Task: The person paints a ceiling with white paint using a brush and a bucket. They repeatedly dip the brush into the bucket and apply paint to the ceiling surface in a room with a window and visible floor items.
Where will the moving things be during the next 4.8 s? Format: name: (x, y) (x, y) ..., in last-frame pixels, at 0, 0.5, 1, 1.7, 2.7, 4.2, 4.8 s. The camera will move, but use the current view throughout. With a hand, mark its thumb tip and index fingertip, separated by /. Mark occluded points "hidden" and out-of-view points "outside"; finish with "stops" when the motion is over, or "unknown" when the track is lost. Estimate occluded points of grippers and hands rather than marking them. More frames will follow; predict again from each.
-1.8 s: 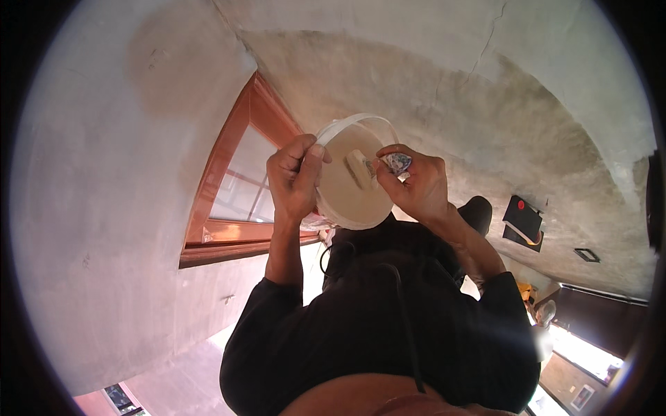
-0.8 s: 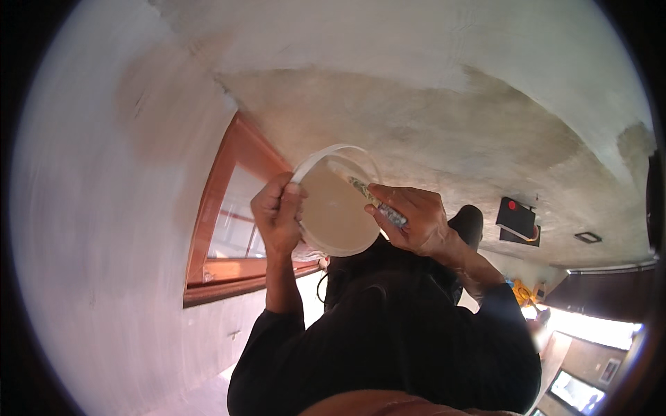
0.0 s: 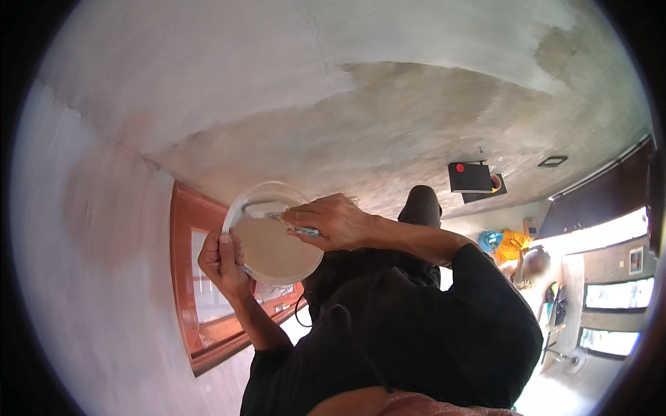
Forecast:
white plastic paint bucket: (276, 239) (269, 238) (269, 234) (271, 232) (265, 230) (258, 239) (261, 235)
paintbrush with patterned handle: (283, 218) (298, 237) (300, 209) (282, 207) (351, 178) (411, 101) (508, 113)
left hand: (221, 236)/(234, 241) (222, 232)/(231, 226) (215, 230)/(228, 243) (213, 228)/(225, 240) (208, 227)/(221, 241) (200, 222)/(215, 233) (201, 222)/(215, 239)
right hand: (296, 232)/(287, 216) (306, 225)/(299, 223) (316, 219)/(310, 204) (298, 223)/(289, 208) (369, 184)/(364, 169) (426, 120)/(430, 107) (506, 128)/(513, 124)

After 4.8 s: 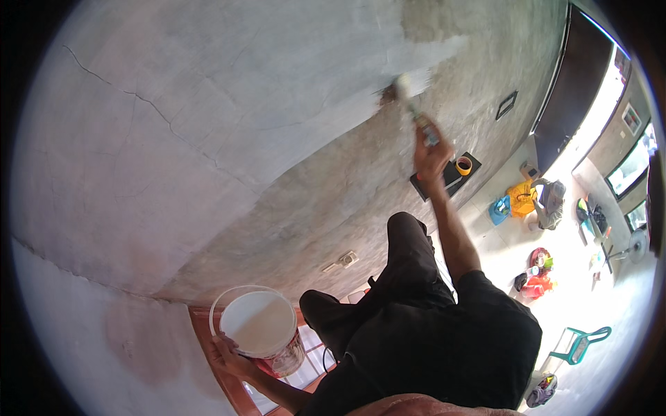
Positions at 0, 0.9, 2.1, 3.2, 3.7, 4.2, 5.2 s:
paintbrush with patterned handle: (415, 111) (459, 82) (278, 192) (284, 193) (414, 110) (449, 87) (421, 92)
right hand: (421, 127)/(426, 118) (464, 91)/(466, 88) (293, 208)/(291, 190) (299, 211)/(297, 196) (426, 118)/(424, 110) (452, 94)/(455, 90) (433, 98)/(429, 93)

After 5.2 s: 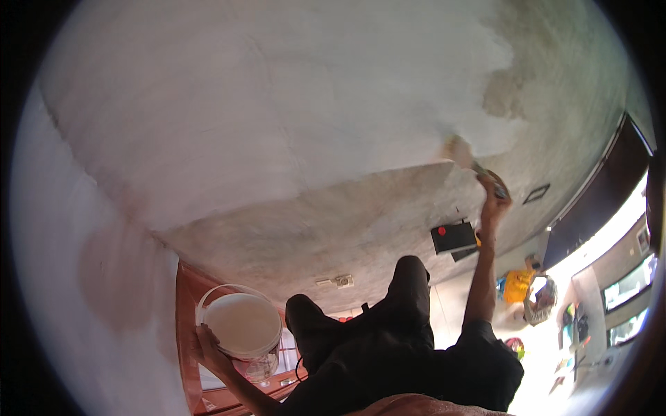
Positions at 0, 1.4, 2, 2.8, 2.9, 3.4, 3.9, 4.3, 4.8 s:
white plastic paint bucket: (242, 331) (243, 349) (244, 352) (239, 343) (238, 342) (241, 346) (229, 343) (232, 348) (231, 349)
paintbrush with patterned handle: (478, 168) (251, 323) (252, 324) (248, 316) (248, 321) (241, 328) (248, 328) (238, 327) (251, 338)
left hand: (197, 328)/(209, 337) (214, 328)/(225, 333) (216, 334)/(227, 338) (207, 342)/(218, 344) (205, 341)/(217, 342) (204, 351)/(214, 348) (193, 348)/(206, 349) (196, 354)/(210, 355) (197, 355)/(209, 357)
right hand: (486, 179)/(484, 172) (245, 321)/(250, 316) (247, 323)/(253, 318) (256, 317)/(252, 312) (252, 317)/(251, 315) (256, 330)/(242, 323) (252, 323)/(247, 321) (253, 327)/(239, 321) (255, 333)/(249, 332)

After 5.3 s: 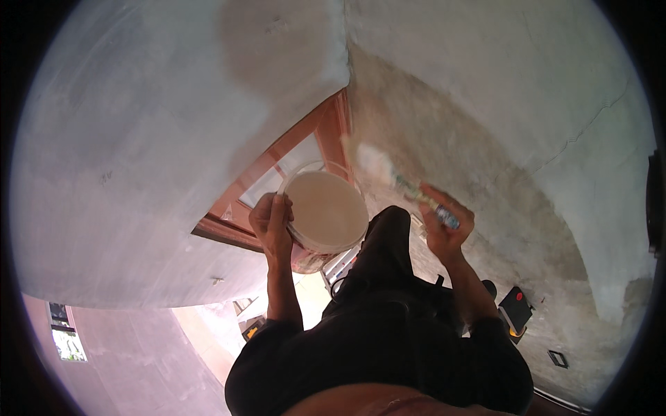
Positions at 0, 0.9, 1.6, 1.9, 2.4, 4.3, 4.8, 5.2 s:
white plastic paint bucket: (325, 215) (296, 243) (306, 242) (316, 232) (321, 232) (314, 242) (324, 235) (347, 219)
paintbrush with patterned handle: (409, 189) (389, 78) (413, 99) (490, 182) (374, 73) (363, 82) (448, 143) (524, 248)
left hand: (280, 195)/(291, 202) (250, 236)/(261, 240) (259, 229)/(268, 244) (272, 217)/(278, 233) (273, 218)/(283, 230) (266, 232)/(277, 238) (279, 219)/(285, 235) (306, 195)/(304, 213)
right hand: (421, 202)/(425, 182) (391, 89)/(398, 80) (413, 110)/(420, 103) (486, 196)/(496, 189) (376, 82)/(381, 74) (358, 95)/(363, 84) (447, 158)/(456, 150) (513, 261)/(527, 258)

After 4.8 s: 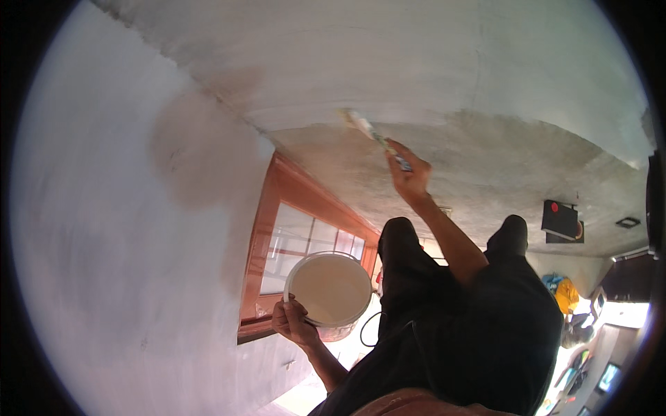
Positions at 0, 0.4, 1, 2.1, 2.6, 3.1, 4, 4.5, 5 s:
white plastic paint bucket: (329, 292) (339, 268) (341, 271) (339, 267) (333, 262) (332, 279) (319, 302) stops
paintbrush with patterned handle: (380, 140) (516, 178) (424, 154) (491, 156) (485, 154) (391, 160) (269, 139) (280, 146) (270, 136)
left hand: (283, 303)/(298, 311) (292, 272)/(301, 285) (292, 272)/(301, 285) (288, 266)/(299, 280) (279, 263)/(291, 279) (289, 288)/(301, 287) (279, 317)/(289, 312) stops
right hand: (390, 154)/(391, 141) (514, 197)/(525, 186) (418, 178)/(423, 160) (475, 175)/(485, 161) (488, 174)/(493, 155) (402, 173)/(396, 155) (274, 157)/(270, 142) (285, 159)/(283, 147) (278, 153)/(274, 139)

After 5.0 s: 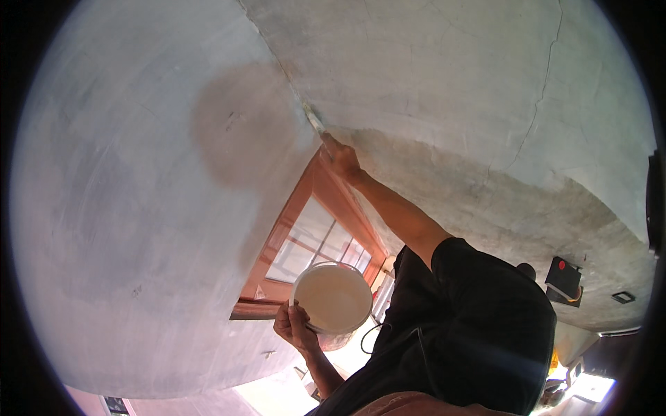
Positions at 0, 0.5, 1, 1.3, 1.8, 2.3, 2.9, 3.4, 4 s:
white plastic paint bucket: (332, 301) (333, 303) (336, 301) (340, 299) (344, 298) (342, 296) (369, 267) (375, 262) (380, 257)
paintbrush with patterned handle: (321, 130) (326, 140) (345, 154) (325, 124) (350, 151) (391, 148) (540, 229) (471, 172) (560, 218)
left hand: (290, 308)/(299, 304) (290, 307)/(302, 308) (292, 308)/(303, 308) (295, 304)/(306, 306) (301, 301)/(311, 304) (298, 297)/(308, 307) (322, 259)/(329, 275) (327, 249)/(332, 266) (332, 242)/(336, 259)
right hand: (324, 148)/(324, 134) (330, 155)/(331, 139) (349, 165)/(348, 150) (329, 141)/(329, 126) (355, 163)/(353, 147) (398, 164)/(397, 148) (538, 257)/(545, 242) (472, 195)/(477, 177) (546, 238)/(563, 226)

